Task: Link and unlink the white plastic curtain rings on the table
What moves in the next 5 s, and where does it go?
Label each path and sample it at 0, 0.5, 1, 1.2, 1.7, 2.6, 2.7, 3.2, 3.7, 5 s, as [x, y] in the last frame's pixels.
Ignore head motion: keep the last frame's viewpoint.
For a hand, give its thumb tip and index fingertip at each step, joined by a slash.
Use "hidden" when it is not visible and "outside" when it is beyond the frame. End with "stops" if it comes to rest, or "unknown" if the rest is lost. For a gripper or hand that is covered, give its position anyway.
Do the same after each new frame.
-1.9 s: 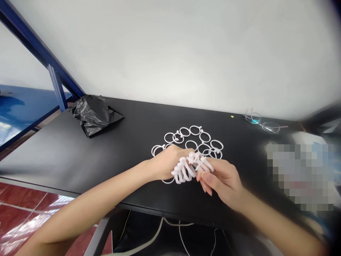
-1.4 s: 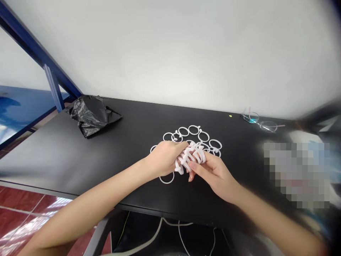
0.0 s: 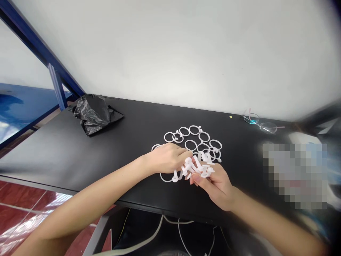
bunch of white curtain rings: [196, 167] [195, 168] [199, 169] [201, 171] [205, 159] [205, 153] [207, 154] [202, 154] [193, 154] [147, 129]
left hand: [189, 159]/[182, 163] [191, 161]/[184, 165] [190, 158]/[183, 163] [193, 161]/[185, 167] [193, 160]/[196, 157] [188, 149]/[185, 150] [187, 148]/[180, 154] [196, 154]/[205, 144] [190, 155]/[194, 148] [145, 143]/[153, 124]
right hand: [194, 174]/[192, 188] [195, 175]/[195, 192] [196, 171]/[193, 194] [196, 174]/[192, 196] [205, 158]/[200, 178] [193, 161]/[192, 166] [194, 164]/[194, 172] [196, 172]/[193, 169] [192, 165]/[188, 162] [204, 142]/[200, 145]

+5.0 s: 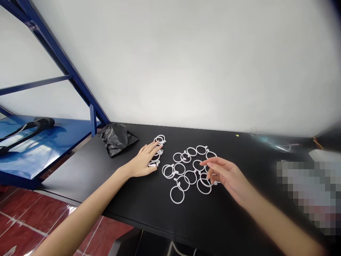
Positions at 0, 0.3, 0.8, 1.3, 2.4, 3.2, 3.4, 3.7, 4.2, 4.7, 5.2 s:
bunch of white curtain rings: [204, 178] [204, 178] [204, 178] [206, 176] [209, 168] [204, 167] [207, 161] [205, 179] [206, 170] [210, 172] [207, 177]
small bunch of white curtain rings: [174, 172] [174, 172] [174, 172] [175, 172] [181, 174] [182, 176] [184, 176] [187, 169] [179, 169] [173, 173] [177, 175]
left hand: [156, 164]/[163, 146] [158, 171]/[161, 144] [158, 162]/[164, 151] [167, 174]/[174, 164] [178, 173]/[186, 172] [181, 173]/[187, 171] [182, 170]/[189, 172] [191, 166]/[189, 166] [192, 163]/[186, 162] [188, 158]/[197, 158] [189, 160]/[196, 162]
right hand: [208, 162]/[205, 165] [207, 162]/[204, 165] [204, 166]/[201, 167] [207, 176]/[207, 167] [213, 171]/[207, 168] [205, 164]/[202, 163] [209, 160]/[207, 159] [203, 173]/[198, 172] [208, 166]/[204, 166] [204, 166]/[202, 164] [199, 169]/[199, 166]

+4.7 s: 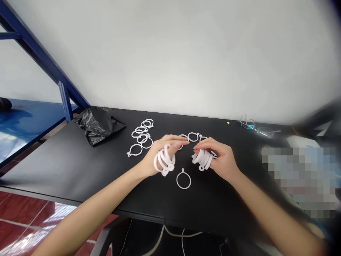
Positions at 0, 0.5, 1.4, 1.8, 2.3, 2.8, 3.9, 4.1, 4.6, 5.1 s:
bunch of white curtain rings: [203, 159] [200, 163] [190, 171] [187, 170] [180, 169] [178, 165] [179, 170] [180, 168] [182, 173] [186, 168]
left hand: [182, 145]/[190, 144] [182, 146]/[189, 149] [191, 169]/[197, 158] [188, 170]/[197, 155] [187, 168]/[196, 148] [191, 170]/[196, 144] [195, 166]/[202, 151] [195, 163]/[201, 150] [196, 173]/[199, 149] [186, 166]/[195, 154]
right hand: [197, 152]/[194, 151] [191, 156]/[191, 153] [192, 163]/[192, 163] [193, 163]/[190, 160] [194, 163]/[188, 160] [187, 172]/[186, 156] [173, 187]/[176, 174] [173, 183]/[177, 173] [172, 185]/[177, 179] [173, 182]/[181, 180]

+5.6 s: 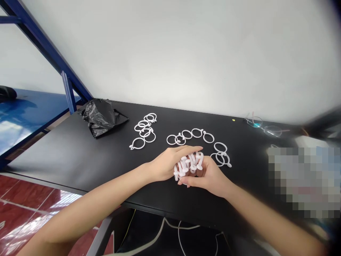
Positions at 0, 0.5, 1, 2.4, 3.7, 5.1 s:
bunch of white curtain rings: [189, 165] [185, 160] [185, 161] [186, 158] [184, 163] [193, 158]
left hand: [195, 175]/[204, 149] [194, 165]/[203, 149] [193, 166]/[197, 156] [194, 168]/[198, 153] [191, 171]/[189, 165] [182, 160]/[177, 164]
right hand: [180, 183]/[181, 175] [190, 161]/[182, 171] [191, 156]/[180, 169] [182, 167]/[181, 168] [189, 166]/[178, 180] [190, 163]/[189, 175]

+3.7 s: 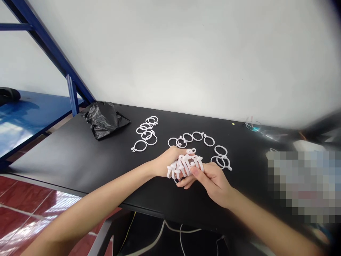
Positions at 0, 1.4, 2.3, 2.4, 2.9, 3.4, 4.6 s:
bunch of white curtain rings: [185, 166] [193, 161] [192, 162] [195, 159] [199, 157] [202, 159] [202, 157]
left hand: [192, 174]/[190, 168] [183, 163]/[178, 167] [196, 165]/[194, 162] [192, 160]/[193, 160] [185, 155]/[180, 161] [185, 157]/[179, 165] [186, 156]/[182, 164]
right hand: [191, 169]/[179, 183] [191, 166]/[191, 178] [181, 174]/[185, 174] [185, 169]/[186, 171] [189, 161]/[186, 171] [193, 160]/[190, 170] [193, 155]/[192, 173]

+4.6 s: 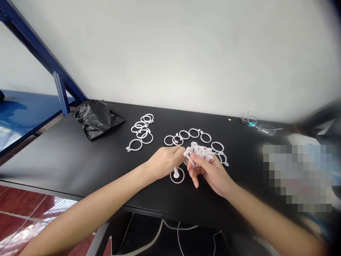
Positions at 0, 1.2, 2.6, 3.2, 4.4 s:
bunch of white curtain rings: [199, 154] [198, 155] [203, 150] [192, 126] [157, 127]
left hand: [183, 153]/[179, 161] [184, 153]/[181, 159] [182, 148]/[180, 153] [190, 159]/[181, 159] [179, 148]/[177, 145]
right hand: [190, 153]/[189, 171] [187, 159]/[186, 170] [193, 151]/[198, 173] [178, 130]/[176, 133] [179, 116]/[178, 118]

